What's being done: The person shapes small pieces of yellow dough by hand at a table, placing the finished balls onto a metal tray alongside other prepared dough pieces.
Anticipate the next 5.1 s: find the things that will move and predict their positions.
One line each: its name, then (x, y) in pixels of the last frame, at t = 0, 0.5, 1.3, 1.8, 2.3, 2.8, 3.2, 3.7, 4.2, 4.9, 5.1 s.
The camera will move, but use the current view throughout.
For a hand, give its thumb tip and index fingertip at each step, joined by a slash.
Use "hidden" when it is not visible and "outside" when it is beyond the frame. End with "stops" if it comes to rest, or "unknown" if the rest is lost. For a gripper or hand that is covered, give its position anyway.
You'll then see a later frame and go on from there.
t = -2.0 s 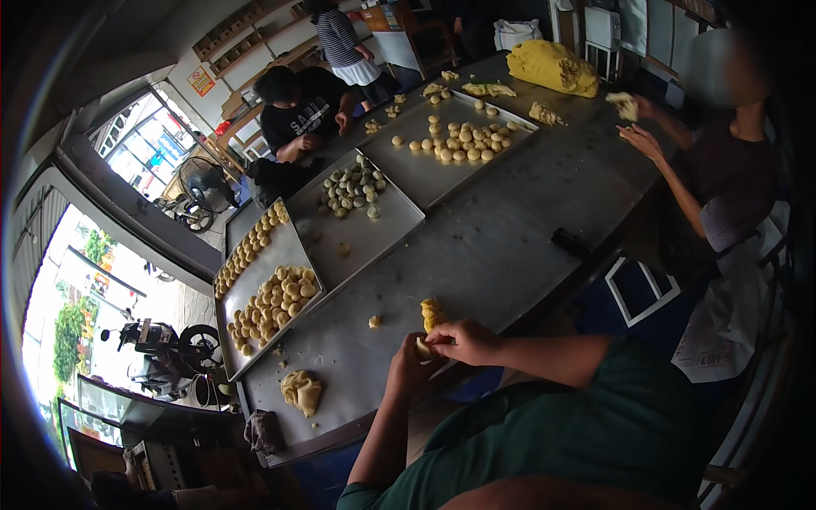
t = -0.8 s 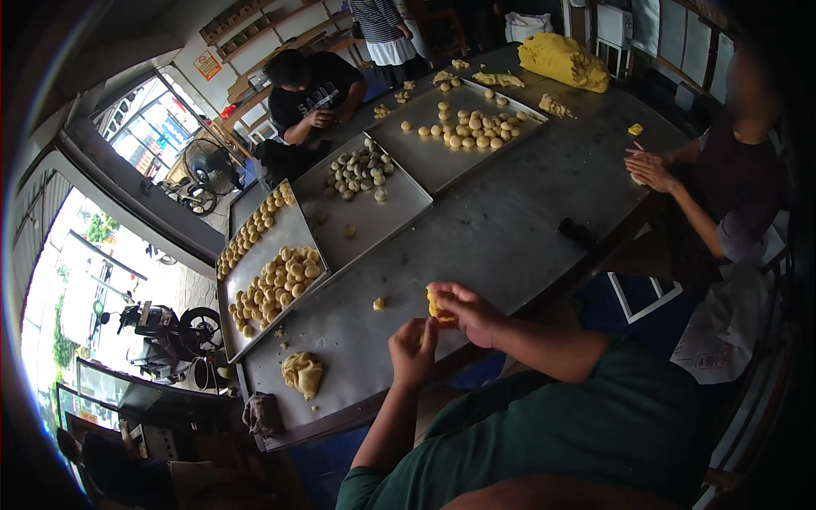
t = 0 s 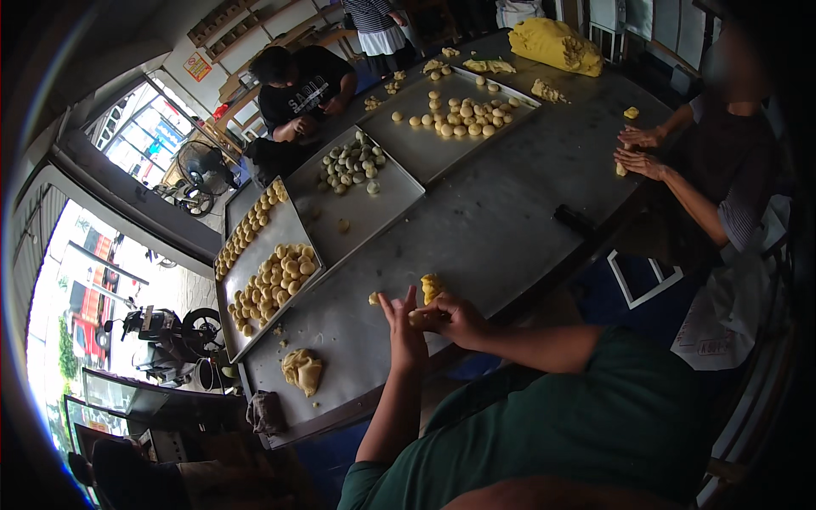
small yellow dough ball: (422, 317) (472, 265) (468, 263) (471, 272) (473, 280) (475, 288) (472, 285) (468, 281) (461, 266) (451, 247) (463, 243)
left hand: (400, 302)/(384, 292) (391, 323)/(389, 310) (374, 303)/(366, 290) (391, 321)/(384, 314) stops
right hand: (422, 326)/(418, 315) (463, 267)/(463, 254) (464, 269)/(462, 259) (425, 282)/(418, 280) (467, 294)/(458, 286) (483, 286)/(471, 279) (468, 290)/(455, 274) (473, 280)/(460, 270) (485, 277)/(478, 267) (452, 248)/(449, 241) (460, 235)/(460, 232)

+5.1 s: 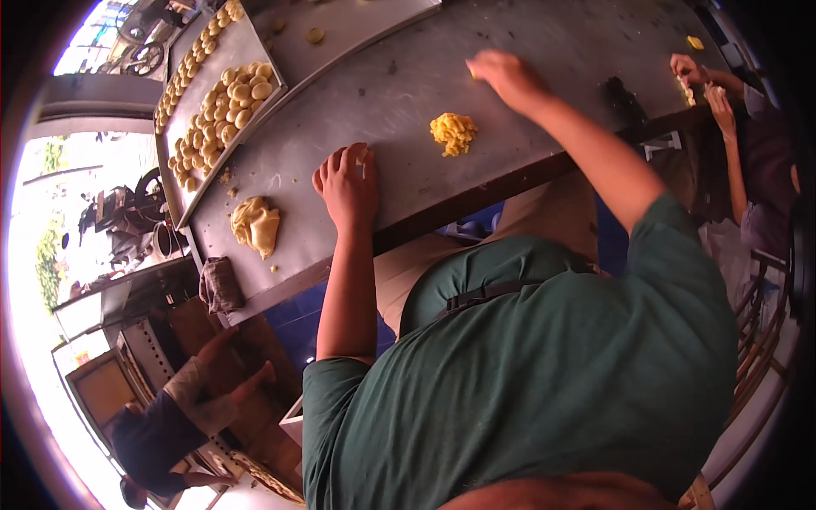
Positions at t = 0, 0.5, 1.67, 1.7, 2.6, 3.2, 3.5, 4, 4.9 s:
small pale dough piece: hidden hidden hidden hidden (359, 162) (351, 171) (348, 175) (341, 183) (376, 174)
small yellow dough ball: (476, 73) hidden hidden hidden (516, 128) (503, 87) (501, 84) (493, 90) (426, 144)
left hand: (369, 156)/(360, 146) (368, 154)/(359, 146) (369, 152)/(361, 143) (370, 151)/(362, 142) (359, 171)/(355, 170) (332, 107)/(330, 113) (313, 122)/(319, 127) (328, 173)/(310, 164) (418, 163)/(414, 148)
right hand: (475, 62)/(473, 59) (487, 78)/(483, 70) (483, 136)/(478, 119) (479, 138)/(476, 121) (514, 130)/(504, 109) (499, 98)/(498, 76) (499, 98)/(493, 71) (496, 95)/(486, 72) (442, 158)/(437, 141)

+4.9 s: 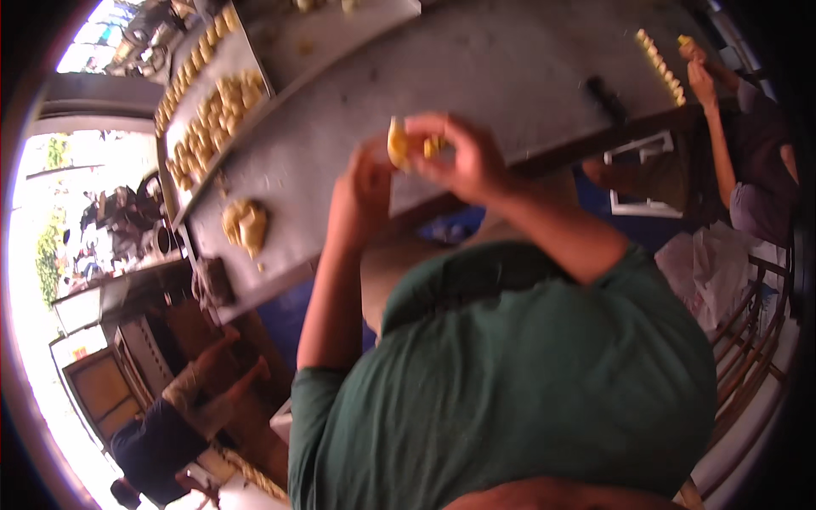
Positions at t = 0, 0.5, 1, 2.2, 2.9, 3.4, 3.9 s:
small pale dough piece: (357, 177) (377, 172) hidden (391, 141) (381, 166) (359, 187) outside
left hand: (392, 164)/(390, 151) (408, 182)/(392, 167) (421, 190)/(399, 163) (365, 130)/(345, 101) (361, 141)/(320, 126) (352, 146)/(345, 129) (325, 82)/(305, 51)
right hand: (414, 159)/(408, 143) (401, 180)/(393, 173) (408, 187)/(402, 181) (401, 146)/(395, 141) (412, 165)/(407, 142) (462, 101)/(461, 91) (460, 110)/(456, 101)

